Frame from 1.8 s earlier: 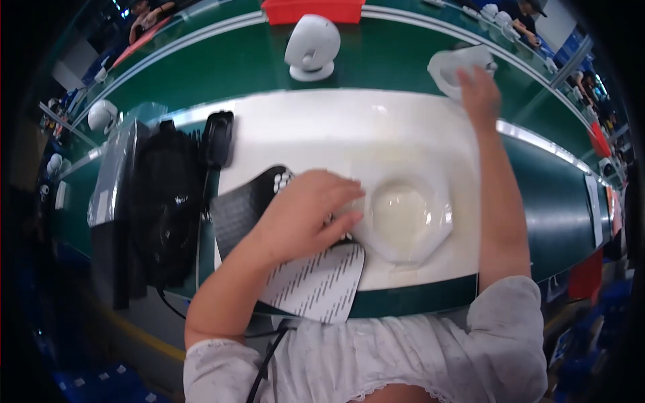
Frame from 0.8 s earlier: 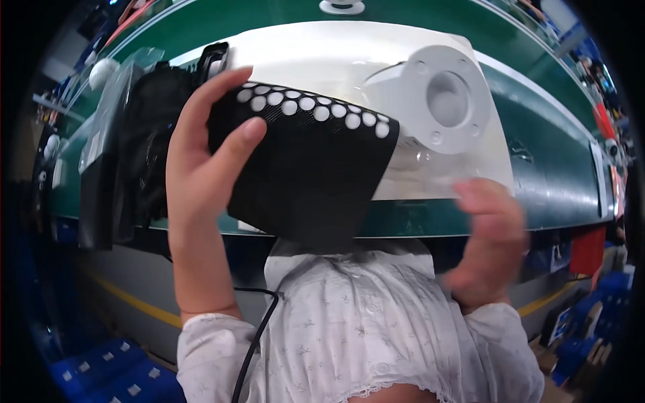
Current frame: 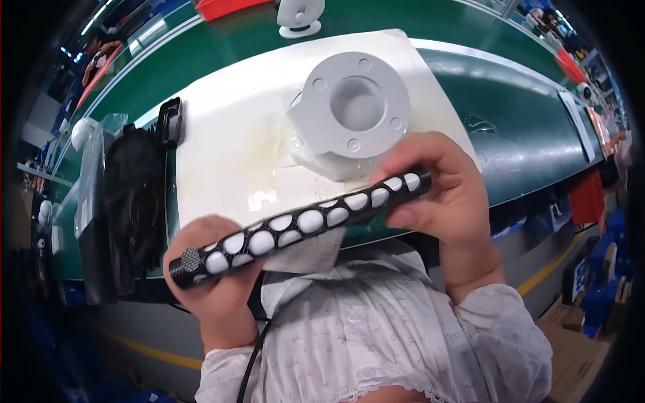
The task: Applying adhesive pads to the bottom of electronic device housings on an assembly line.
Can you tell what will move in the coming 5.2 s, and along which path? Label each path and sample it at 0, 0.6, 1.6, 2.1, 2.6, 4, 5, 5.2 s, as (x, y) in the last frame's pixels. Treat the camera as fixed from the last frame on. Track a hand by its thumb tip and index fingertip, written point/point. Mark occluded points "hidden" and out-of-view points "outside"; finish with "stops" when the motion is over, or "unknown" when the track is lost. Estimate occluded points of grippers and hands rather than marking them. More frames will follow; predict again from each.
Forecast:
white round device housing: (349, 111) (349, 111) (349, 111) (354, 111) (357, 128) (352, 108) (338, 100) (343, 104)
black sheet of adhesive pads: (302, 228) (323, 216) (332, 233) (363, 202) (355, 217) (349, 212) (339, 210) (350, 206)
left hand: (271, 249)/(234, 240) (295, 233)/(281, 216) (315, 237)/(298, 221) (338, 199)/(326, 183) (320, 213)/(320, 197) (329, 203)/(331, 186) (325, 202)/(328, 185) (325, 201)/(325, 186)
right hand: (378, 224)/(378, 169) (381, 199)/(384, 166) (364, 228)/(358, 226) (387, 60)/outside (385, 103)/(370, 24) (379, 158)/(381, 149) (355, 195)/(353, 191) (411, 133)/(411, 128)

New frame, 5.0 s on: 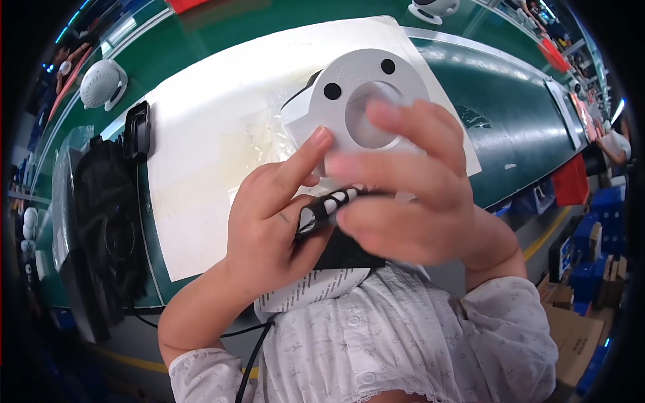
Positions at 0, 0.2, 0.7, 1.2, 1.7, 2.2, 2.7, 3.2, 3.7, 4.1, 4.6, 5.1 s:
white round device housing: (355, 111) (357, 114) (361, 108) (346, 95) outside outside outside stops
white round device housing: (433, 9) (433, 9) (433, 9) (433, 9) (433, 9) (433, 9) (492, 4) hidden (325, 113) stops
black sheet of adhesive pads: (341, 230) (350, 220) (349, 220) (339, 217) (317, 232) (276, 232) (274, 233) (310, 220) (327, 239) (327, 220) (347, 217) (339, 220)
left hand: (322, 217)/(326, 200) (321, 214)/(321, 199) (313, 215)/(317, 194) (307, 207)/(309, 188) (279, 233)/(270, 213) (250, 226)/(233, 203) (240, 221)/(226, 203) (276, 224)/(261, 208) (301, 254)/(285, 246) (295, 238)/(274, 220) (309, 237)/(280, 224) (311, 235)/(293, 241)
right hand: (361, 214)/(362, 215) (423, 142)/(425, 139) (434, 161)/(420, 145) (346, 150)/(354, 55) (387, 7)/(379, 5) (355, 30)/(355, 32) (459, 25)/(461, 22) (478, 7)/(452, 1) (345, 84)/(330, 81) (395, 123)/(400, 54) (400, 190)/(395, 149) (397, 178)/(403, 170)

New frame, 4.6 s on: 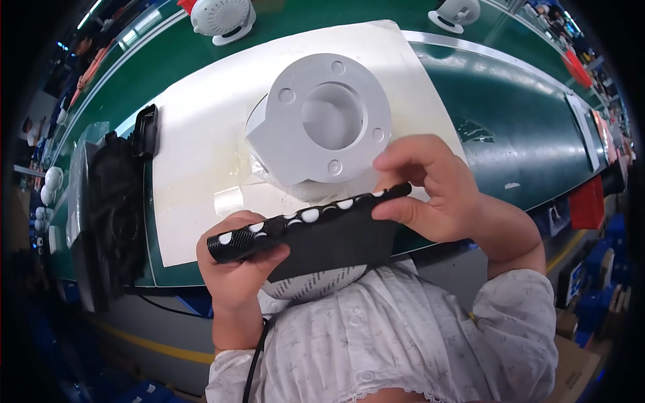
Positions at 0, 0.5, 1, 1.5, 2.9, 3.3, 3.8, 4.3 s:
white round device housing: (319, 123) (319, 123) (319, 123) (320, 134) (325, 130) (314, 136) stops
black sheet of adhesive pads: (322, 234) (316, 236) (331, 225) (344, 228) stops
left hand: (288, 249)/(262, 233) (292, 246)/(273, 250) (297, 247)/(280, 235) (311, 234)/(297, 222) (311, 228)/(299, 214) (314, 225)/(300, 211) stops
right hand: (380, 212)/(375, 169) (380, 198)/(380, 192) (390, 299)/(395, 316) (357, 74)/outside (374, 72)/outside (313, 96)/(265, 40) (329, 115)/(302, 58) (318, 99)/(291, 45)

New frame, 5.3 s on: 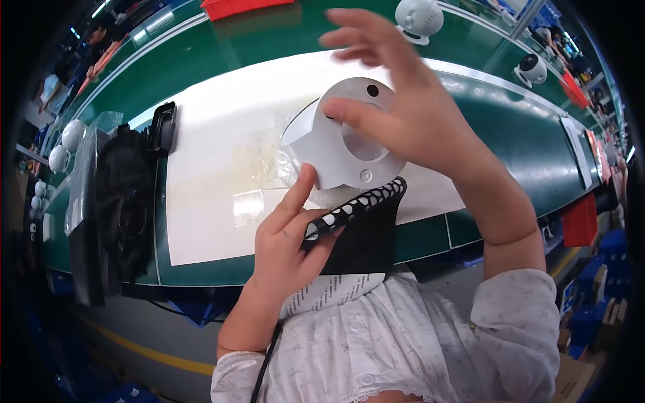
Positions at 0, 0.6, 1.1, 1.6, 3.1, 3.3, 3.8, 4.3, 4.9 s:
white round device housing: (341, 136) (348, 134) (351, 136) (360, 133) (357, 134) (358, 130) (384, 12) (440, 21) (440, 21)
white round device housing: (418, 18) (418, 18) (418, 18) (418, 18) (418, 18) (418, 18) (418, 18) (418, 18) (522, 51)
black sheet of adhesive pads: (361, 232) (365, 228) (365, 230) (368, 226) (369, 234) (369, 231) (357, 231) (327, 232) (327, 236)
left hand: (328, 226)/(321, 212) (334, 222)/(329, 206) (336, 225)/(333, 208) (336, 226)/(334, 207) (335, 229)/(326, 216) (335, 229)/(326, 214) (321, 233)/(309, 215) (302, 223)/(267, 185) (302, 226)/(266, 200)
right hand: (339, 102)/(335, 25) (379, 177)/(374, 170) (382, 210)/(377, 191) (416, 143)/(422, 133) (396, 158)/(375, 127) (399, 146)/(375, 112) (374, 51)/(361, 40) (424, 39)/(422, 42) (474, 57)/(487, 55)

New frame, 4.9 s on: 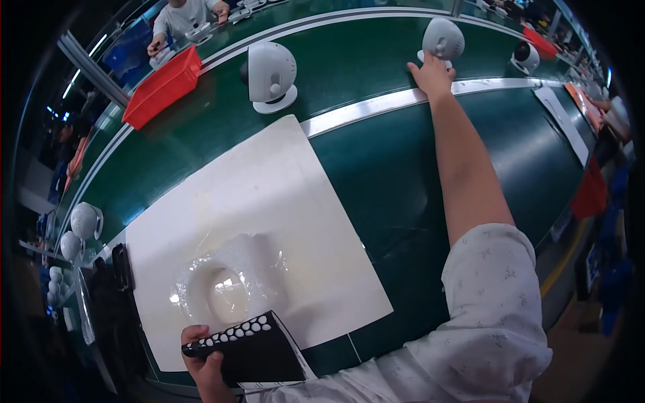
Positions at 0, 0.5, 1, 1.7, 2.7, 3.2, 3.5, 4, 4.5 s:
white round device housing: (442, 42) (453, 40) (353, 57) (208, 296) (208, 296) (208, 296) (208, 296) (195, 314) (208, 299)
black sheet of adhesive pads: (252, 351) (248, 353) (266, 345) (240, 366) (241, 362) (234, 377) (230, 369) (233, 365) (222, 365)
left hand: (219, 354)/(201, 327) (217, 354)/(200, 331) (241, 350)/(227, 344) (226, 369)/(205, 354) (235, 363)/(224, 363) (237, 367)/(227, 364) (221, 373)/(207, 367) (219, 361)/(204, 358) (209, 362)/(200, 357)
right hand: (409, 63)/(426, 52) (429, 60)/(439, 53) (402, 43)/(393, 35) (289, 358)/(262, 332) (272, 359)/(256, 373) (239, 368)/(197, 379) (214, 359)/(135, 344) (161, 310)/(96, 265) (142, 328)/(77, 322)

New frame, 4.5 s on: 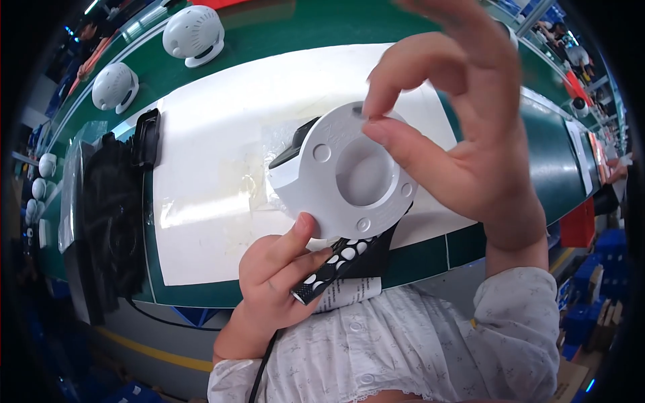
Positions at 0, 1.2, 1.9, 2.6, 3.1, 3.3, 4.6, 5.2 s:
white round device housing: (345, 171) (323, 206) (347, 229) (366, 273) outside outside (481, 101) (481, 101)
black sheet of adhesive pads: (353, 260) (334, 312) (354, 330) (364, 348) (264, 310) (253, 300) (312, 326) (315, 310)
left hand: (317, 262)/(317, 250) (301, 306)/(296, 298) (317, 328)/(308, 322) (320, 347)/(308, 344) (233, 313)/(215, 305) (230, 310)/(213, 298) (275, 335)/(252, 290) (279, 311)/(259, 310)
right hand: (398, 119)/outside (362, 292)/(364, 272) (456, 264)/(463, 257) (466, 285)/(431, 232) (390, 30)/(391, 28) (355, 32)/(374, 37) (360, 335)/(380, 314) (392, 293)/(400, 286)

